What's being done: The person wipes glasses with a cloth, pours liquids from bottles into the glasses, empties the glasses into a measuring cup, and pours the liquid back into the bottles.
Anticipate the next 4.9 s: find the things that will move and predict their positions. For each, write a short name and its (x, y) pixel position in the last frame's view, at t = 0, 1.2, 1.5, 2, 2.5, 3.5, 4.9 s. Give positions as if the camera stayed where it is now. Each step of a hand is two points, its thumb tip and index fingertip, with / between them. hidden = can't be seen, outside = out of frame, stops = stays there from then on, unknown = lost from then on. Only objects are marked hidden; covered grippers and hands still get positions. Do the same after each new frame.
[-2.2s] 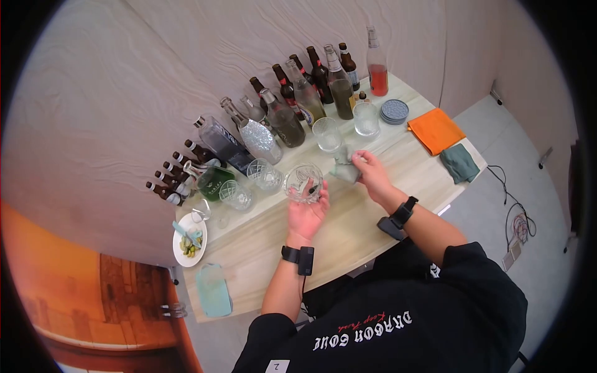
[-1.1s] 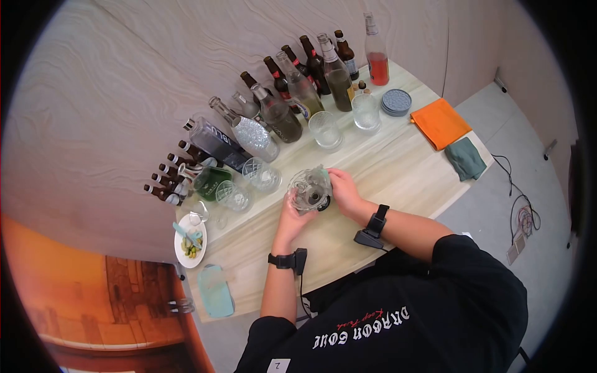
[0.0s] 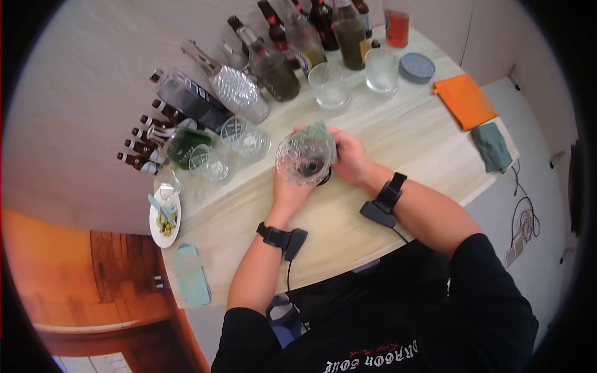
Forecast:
clear embossed glass goblet: (305, 159) (305, 144) (305, 144) (297, 148) (286, 149) stops
pale green-gray wiping cloth: (321, 141) (320, 127) (321, 128) (323, 131) (319, 137) (321, 145) (321, 137)
left hand: (323, 173)/(314, 155) (317, 170)/(299, 144) (314, 170)/(290, 140) (319, 168)/(284, 141) (312, 164)/(277, 140) (314, 163)/(281, 136) (317, 164)/(285, 138)
right hand: (324, 127)/(297, 130) (305, 169)/(305, 114) (315, 168)/(303, 121) (312, 161)/(303, 125) (306, 155)/(300, 128) (317, 149)/(309, 132) (321, 141)/(311, 131)

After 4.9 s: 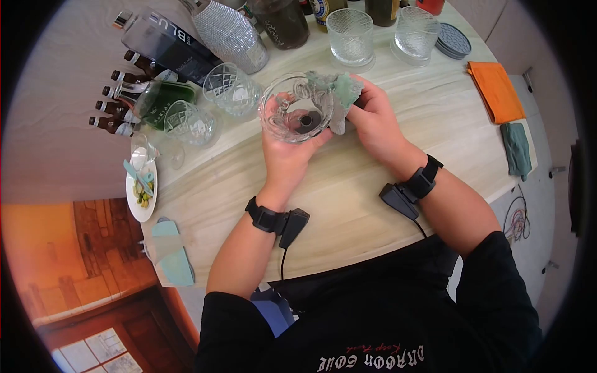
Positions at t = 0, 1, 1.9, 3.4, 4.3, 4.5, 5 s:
clear embossed glass goblet: (297, 109) (295, 111) (296, 110) (293, 107) (315, 105) stops
pale green-gray wiping cloth: (340, 98) (339, 100) (339, 102) (332, 104) (353, 101) stops
left hand: (331, 132)/(289, 94) (328, 132)/(289, 96) (329, 133)/(287, 95) (325, 131)/(280, 95) (332, 138)/(291, 94) (337, 143)/(296, 95) (338, 148)/(296, 93)
right hand: (338, 103)/(327, 89) (336, 108)/(324, 94) (336, 108)/(324, 95) (324, 134)/(313, 85) (318, 147)/(317, 72) (320, 148)/(317, 70) (320, 147)/(311, 78)

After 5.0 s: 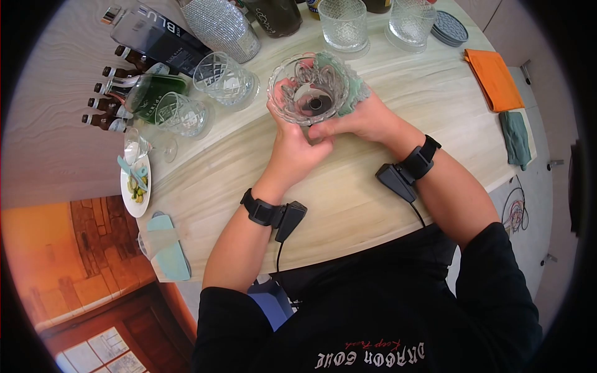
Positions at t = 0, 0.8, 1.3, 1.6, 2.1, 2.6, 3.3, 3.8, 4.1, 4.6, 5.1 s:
clear embossed glass goblet: (309, 90) (306, 93) (291, 96) (297, 95) (294, 92) (292, 92) (288, 93) (283, 93) (278, 94) (281, 95) (286, 93)
pale green-gray wiping cloth: (352, 86) (350, 87) (339, 87) (337, 86) (338, 76) (334, 77) (332, 81) (332, 80) (324, 83) (327, 91) (330, 88)
left hand: (333, 135)/(288, 80) (325, 129)/(284, 74) (326, 122)/(272, 81) (327, 128)/(278, 77) (296, 122)/(272, 78) (292, 121)/(270, 77) (289, 119)/(266, 81) (298, 120)/(259, 86) (299, 116)/(253, 87) (297, 116)/(253, 87) (298, 120)/(261, 84)
right hand: (314, 134)/(304, 64) (323, 128)/(299, 76) (315, 126)/(301, 79) (316, 132)/(304, 63) (341, 112)/(309, 61) (322, 99)/(305, 78) (323, 105)/(303, 75) (325, 106)/(308, 79) (329, 106)/(309, 91) (321, 117)/(306, 86) (324, 117)/(308, 75)

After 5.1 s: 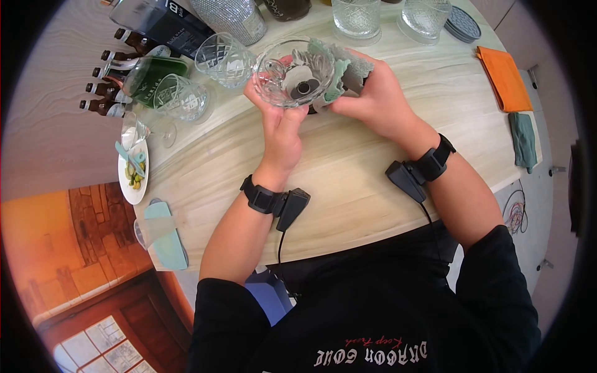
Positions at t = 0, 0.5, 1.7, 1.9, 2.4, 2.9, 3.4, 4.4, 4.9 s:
clear embossed glass goblet: (294, 76) (295, 75) (295, 75) (295, 75) (298, 73) (310, 74) (306, 84) (296, 79) (302, 72)
pale green-gray wiping cloth: (340, 73) (343, 76) (344, 76) (345, 75) (346, 73) (352, 63) (352, 70) (348, 75) (353, 68)
left hand: (305, 105)/(267, 65) (294, 104)/(268, 65) (291, 102)/(268, 64) (292, 103)/(268, 64) (298, 103)/(268, 63) (333, 107)/(286, 66) (341, 112)/(284, 68) (336, 105)/(277, 59) (330, 103)/(269, 55)
right hand: (333, 102)/(317, 58) (334, 100)/(321, 66) (330, 98)/(323, 66) (329, 98)/(322, 67) (334, 98)/(322, 65) (343, 86)/(320, 54) (340, 84)/(317, 60) (336, 84)/(318, 59) (341, 78)/(321, 55)

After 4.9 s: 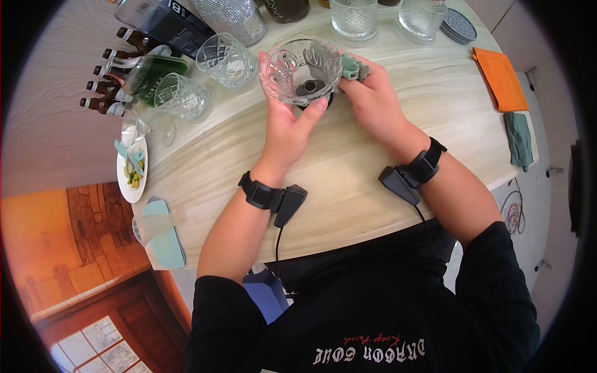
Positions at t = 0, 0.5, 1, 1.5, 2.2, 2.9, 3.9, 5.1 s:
clear embossed glass goblet: (300, 72) (294, 77) (286, 73) (301, 72) (280, 77) (294, 72) (275, 74) (325, 86)
pale green-gray wiping cloth: (350, 68) (343, 72) (335, 82) (349, 68) (334, 82) (342, 79) (328, 93) (264, 68)
left hand: (328, 102)/(269, 55) (332, 102)/(270, 59) (322, 96)/(242, 61) (327, 105)/(272, 56) (319, 98)/(262, 64) (330, 99)/(269, 57) (318, 90)/(249, 63) (337, 118)/(309, 65)
right hand: (338, 78)/(319, 56) (335, 83)/(316, 60) (330, 91)/(316, 60) (342, 80)/(320, 66) (327, 93)/(307, 67) (335, 88)/(317, 63) (327, 99)/(308, 73) (280, 68)/(262, 57)

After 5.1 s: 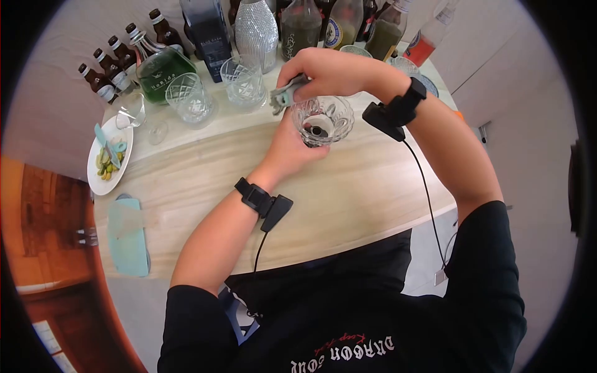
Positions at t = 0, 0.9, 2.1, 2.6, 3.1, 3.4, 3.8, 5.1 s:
pale green-gray wiping cloth: (287, 94) (335, 135) (374, 134) (356, 135) stops
left hand: (327, 147)/(314, 102) (332, 143)/(306, 103) (331, 141)/(302, 98) (332, 145)/(307, 99) (331, 147)/(309, 99) (330, 149)/(307, 99) (331, 149)/(307, 99) (335, 150)/(312, 98)
right hand: (301, 98)/(287, 85) (337, 146)/(344, 132) (372, 140)/(374, 127) (344, 148)/(339, 101) (337, 154)/(329, 115) (337, 152)/(331, 116) (338, 151)/(331, 119) (340, 147)/(331, 115)

